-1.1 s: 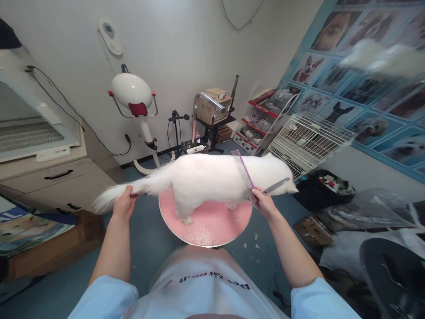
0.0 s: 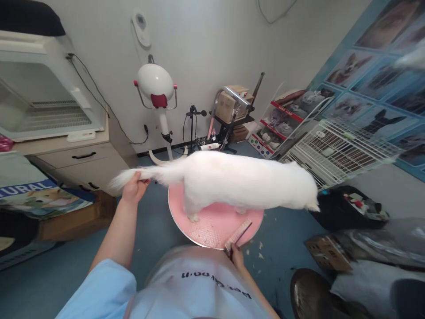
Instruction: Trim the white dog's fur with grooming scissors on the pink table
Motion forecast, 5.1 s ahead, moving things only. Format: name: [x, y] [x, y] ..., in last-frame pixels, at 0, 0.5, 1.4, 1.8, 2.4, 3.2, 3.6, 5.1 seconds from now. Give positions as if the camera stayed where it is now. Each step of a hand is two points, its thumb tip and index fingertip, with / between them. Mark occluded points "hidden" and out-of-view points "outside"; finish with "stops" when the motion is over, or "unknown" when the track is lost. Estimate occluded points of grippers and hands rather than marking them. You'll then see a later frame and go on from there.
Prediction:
metal grooming scissors: [229, 253] [294, 204] [264, 170] [255, 167] [241, 161] [226, 155] [223, 157] [203, 154]
left hand: [141, 169]/[141, 170] [133, 184]/[132, 183] [136, 190]/[133, 188] [137, 187]/[134, 186] [139, 189]/[136, 190] [140, 187]/[141, 187] [142, 185]/[143, 185] [152, 185]/[153, 186]
right hand: [233, 238]/[233, 248] [301, 222]/[298, 219] [284, 180]/[279, 177] [269, 178]/[266, 173] [254, 173]/[250, 168] [243, 163]/[239, 159] [237, 163]/[234, 159] [212, 160]/[212, 158]

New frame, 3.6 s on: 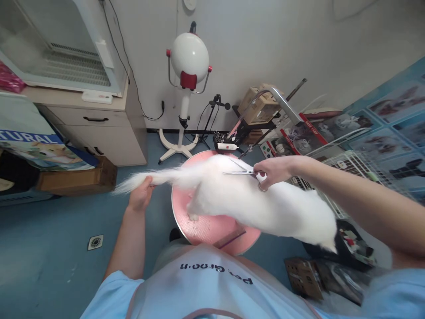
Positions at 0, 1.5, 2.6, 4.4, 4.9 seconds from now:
metal grooming scissors: [248, 172] [229, 163] [230, 176] [250, 169] [254, 167]
left hand: [153, 175]/[153, 174] [161, 176]/[161, 175] [162, 170]/[165, 172] [161, 180]/[162, 184] [165, 178]/[166, 182]
right hand: [265, 186]/[261, 178] [240, 176]/[240, 172] [245, 190]/[245, 187] [262, 180]/[265, 180] [262, 176]/[263, 180]

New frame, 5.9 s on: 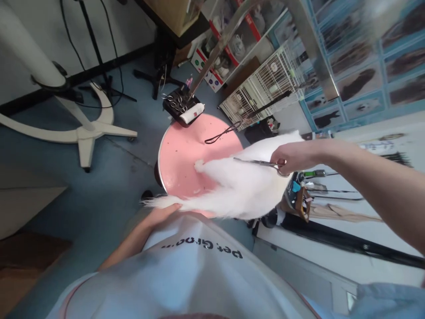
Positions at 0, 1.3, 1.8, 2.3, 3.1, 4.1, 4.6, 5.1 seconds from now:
metal grooming scissors: [259, 163] [249, 170] [257, 160] [252, 155] hidden [227, 154] [220, 158] [214, 138]
right hand: [278, 178]/[279, 174] [270, 184]/[270, 181] [271, 172]/[274, 166] [270, 165]/[277, 159] unknown

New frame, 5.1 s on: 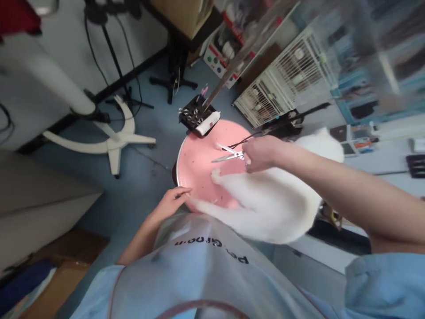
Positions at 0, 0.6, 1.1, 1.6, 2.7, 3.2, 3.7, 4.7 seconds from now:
metal grooming scissors: [234, 155] [240, 251] [241, 252] [250, 227] [250, 207] [251, 198] [248, 195] [251, 194]
left hand: [191, 195]/[194, 192] [227, 255]/[209, 257] [219, 225]/[212, 193] [223, 223]/[216, 213] [212, 222]/[201, 221] [215, 229]/[201, 223] [216, 230]/[200, 222] [223, 237]/[209, 233]
right hand: [247, 168]/[248, 160] [248, 271]/[251, 259] [233, 268]/[235, 261] [238, 240]/[241, 232] [244, 218]/[246, 211] [250, 204]/[250, 198] [249, 201]/[246, 196] [249, 201]/[250, 196]

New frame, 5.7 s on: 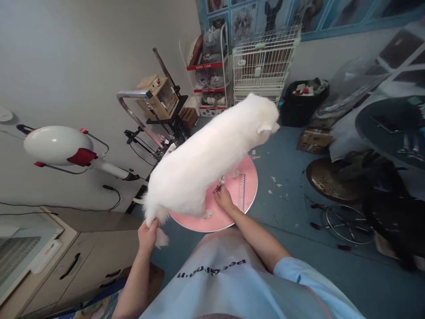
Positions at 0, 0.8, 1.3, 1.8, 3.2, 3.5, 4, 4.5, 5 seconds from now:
metal grooming scissors: [219, 185] [222, 180] [227, 173] [236, 170] [237, 163] [238, 162] [242, 157] [234, 163] [234, 171]
left hand: [158, 220]/[157, 225] [168, 225]/[169, 232] [177, 229]/[179, 235] stops
right hand: [215, 191]/[215, 188] [217, 190]/[217, 185] [222, 184]/[226, 180] [231, 179]/[233, 175] [237, 173]/[238, 169] [238, 170]/[238, 165] [240, 169]/[239, 164] [237, 174]/[237, 170] [232, 178]/[233, 173]

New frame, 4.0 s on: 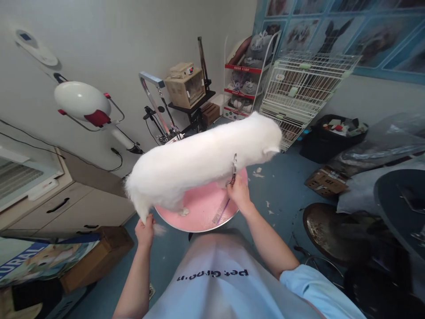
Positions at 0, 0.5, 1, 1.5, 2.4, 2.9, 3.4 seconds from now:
metal grooming scissors: [234, 172] [224, 174] [222, 182] [214, 187] [200, 191] [201, 187] [191, 191]
left hand: [151, 213]/[153, 216] [150, 213]/[151, 218] [150, 212]/[151, 218] [144, 209]/[144, 215] [138, 204]/[136, 210] [137, 200]/[136, 205] [137, 200]/[134, 206]
right hand: [228, 182]/[229, 177] [223, 186]/[224, 181] [217, 188]/[220, 184] [206, 192]/[210, 187] [194, 191]/[199, 187] [195, 191]/[197, 188] [190, 195]/[191, 189]

